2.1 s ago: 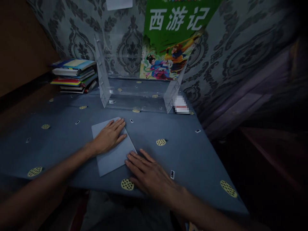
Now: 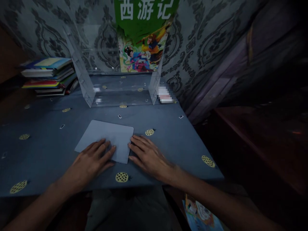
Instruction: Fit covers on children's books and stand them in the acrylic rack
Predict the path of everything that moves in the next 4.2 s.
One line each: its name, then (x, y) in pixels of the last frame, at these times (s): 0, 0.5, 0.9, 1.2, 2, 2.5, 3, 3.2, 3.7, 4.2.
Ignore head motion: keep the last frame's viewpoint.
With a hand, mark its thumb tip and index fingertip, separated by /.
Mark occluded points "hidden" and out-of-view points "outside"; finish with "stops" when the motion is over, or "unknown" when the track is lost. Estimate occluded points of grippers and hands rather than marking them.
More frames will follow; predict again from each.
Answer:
grey notebook: (107, 141) (105, 140) (103, 131) (117, 123) (129, 140) stops
left hand: (111, 161)/(115, 149) (106, 159)/(117, 150) (106, 142)/(108, 144) (103, 115)/(98, 127) (116, 125)/(118, 123) (118, 127)/(120, 123) (117, 128)/(120, 123) (117, 128)/(120, 124) (110, 131)/(119, 125) (115, 132)/(117, 124)
right hand: (128, 157)/(126, 146) (123, 138)/(122, 129) (128, 132)/(123, 131) (134, 127)/(132, 129) (141, 122)/(143, 121) (133, 130)/(130, 121) (135, 145)/(135, 127) (140, 168)/(138, 137) (142, 170)/(138, 140) (141, 170)/(139, 141)

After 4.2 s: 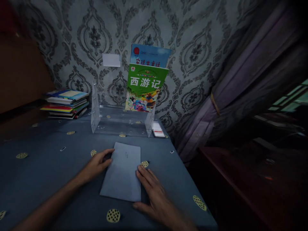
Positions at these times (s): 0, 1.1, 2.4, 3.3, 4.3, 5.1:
grey notebook: (123, 170) (120, 164) (124, 144) (125, 144) (126, 142) (137, 114)
left hand: (113, 159)/(115, 151) (113, 147)/(117, 146) (114, 147)/(112, 150) (115, 151)/(118, 154) (116, 149)/(109, 157) (123, 119)/(121, 122)
right hand: (133, 208)/(133, 172) (137, 140)/(136, 142) (135, 146)/(133, 149) (134, 145)/(134, 151) (136, 143)/(137, 151) (144, 120)/(148, 127)

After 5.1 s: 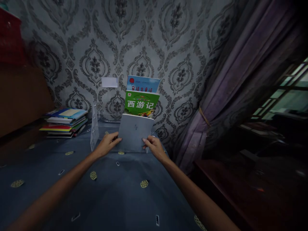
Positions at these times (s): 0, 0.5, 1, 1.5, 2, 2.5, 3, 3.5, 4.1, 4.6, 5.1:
grey notebook: (135, 133) (130, 150) (128, 150) (127, 152) (127, 152) (129, 152) (133, 147) (141, 100) (142, 105) (140, 107) (138, 109)
left hand: (122, 139)/(120, 142) (119, 153)/(119, 155) (118, 154)/(115, 158) (117, 158)/(115, 161) (117, 158)/(115, 161) (117, 158)/(118, 158) (118, 150)/(119, 152) (124, 108)/(124, 110) (127, 111)/(126, 113) (126, 113)/(124, 115) (126, 114)/(125, 113)
right hand: (141, 140)/(145, 145) (139, 153)/(138, 156) (139, 154)/(139, 157) (140, 157)/(138, 160) (140, 157)/(138, 160) (140, 157)/(141, 163) (141, 151)/(143, 157) (148, 109)/(149, 112) (149, 111)/(150, 115) (149, 113)/(149, 116) (148, 115)/(146, 116)

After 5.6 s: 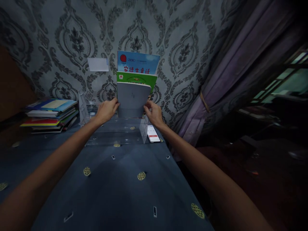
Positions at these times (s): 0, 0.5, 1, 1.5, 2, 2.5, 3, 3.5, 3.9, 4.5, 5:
blue children's book with cream text panel: (52, 105) (52, 105) (52, 105) (52, 105) (52, 105) (52, 105) (52, 105) (52, 105) (52, 105) (54, 103) (40, 112)
left hand: (118, 104)/(117, 104) (119, 103)/(115, 99) (118, 103)/(117, 104) (118, 103)/(117, 105) (118, 104)/(117, 105) (118, 102)/(117, 106) (118, 104)/(118, 106) (104, 128)/(111, 126) (64, 116)/(65, 112) (60, 106)/(56, 107) (42, 124)/(47, 118)
right hand: (145, 107)/(143, 107) (145, 108)/(143, 108) (145, 110)/(143, 110) (145, 109)/(142, 110) (146, 108)/(144, 110) (148, 104)/(146, 100) (147, 107)/(147, 101) (131, 144)/(125, 144) (113, 162)/(106, 166) (112, 164)/(106, 168) (110, 164)/(105, 170)

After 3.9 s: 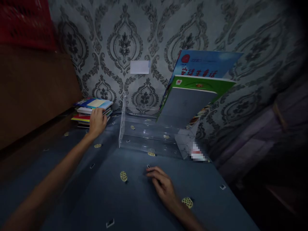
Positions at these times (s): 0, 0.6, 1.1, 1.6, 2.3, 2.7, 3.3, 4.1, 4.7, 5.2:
blue children's book with cream text panel: (94, 103) (96, 103) (87, 110) (86, 130) (114, 186) (135, 202) (135, 197) (135, 198) (142, 206) (138, 207)
left hand: (105, 116)/(106, 112) (101, 106)/(97, 106) (88, 121)/(91, 116) (86, 150)/(90, 140) (133, 216)/(131, 209) (159, 224)/(155, 209) (120, 182)/(122, 168) (152, 203)/(152, 185) (123, 226)/(131, 197) (126, 183)/(130, 172)
right hand: (152, 176)/(145, 178) (151, 178)/(144, 181) (149, 178)/(143, 183) (149, 179)/(142, 182) (153, 175)/(147, 172) (145, 185)/(138, 182) (152, 186)/(152, 170) (155, 187)/(153, 173) outside/(167, 215) (123, 194)/(121, 178)

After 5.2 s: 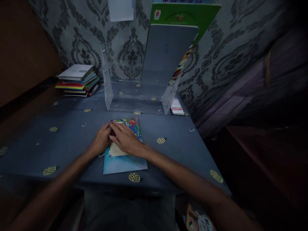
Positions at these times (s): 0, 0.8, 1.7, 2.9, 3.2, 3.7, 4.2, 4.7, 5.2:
blue children's book with cream text panel: (125, 145) (124, 144) (112, 137) stops
left hand: (115, 132)/(118, 126) (119, 129)/(121, 126) (132, 143)/(130, 136) (137, 134)/(135, 133) stops
right hand: (111, 136)/(109, 128) (135, 128)/(131, 122) (141, 129)/(138, 131) (143, 129)/(138, 128) (144, 129)/(138, 128) (145, 133)/(139, 134) (144, 137)/(140, 138) (145, 136)/(140, 137) (147, 135)/(141, 134)

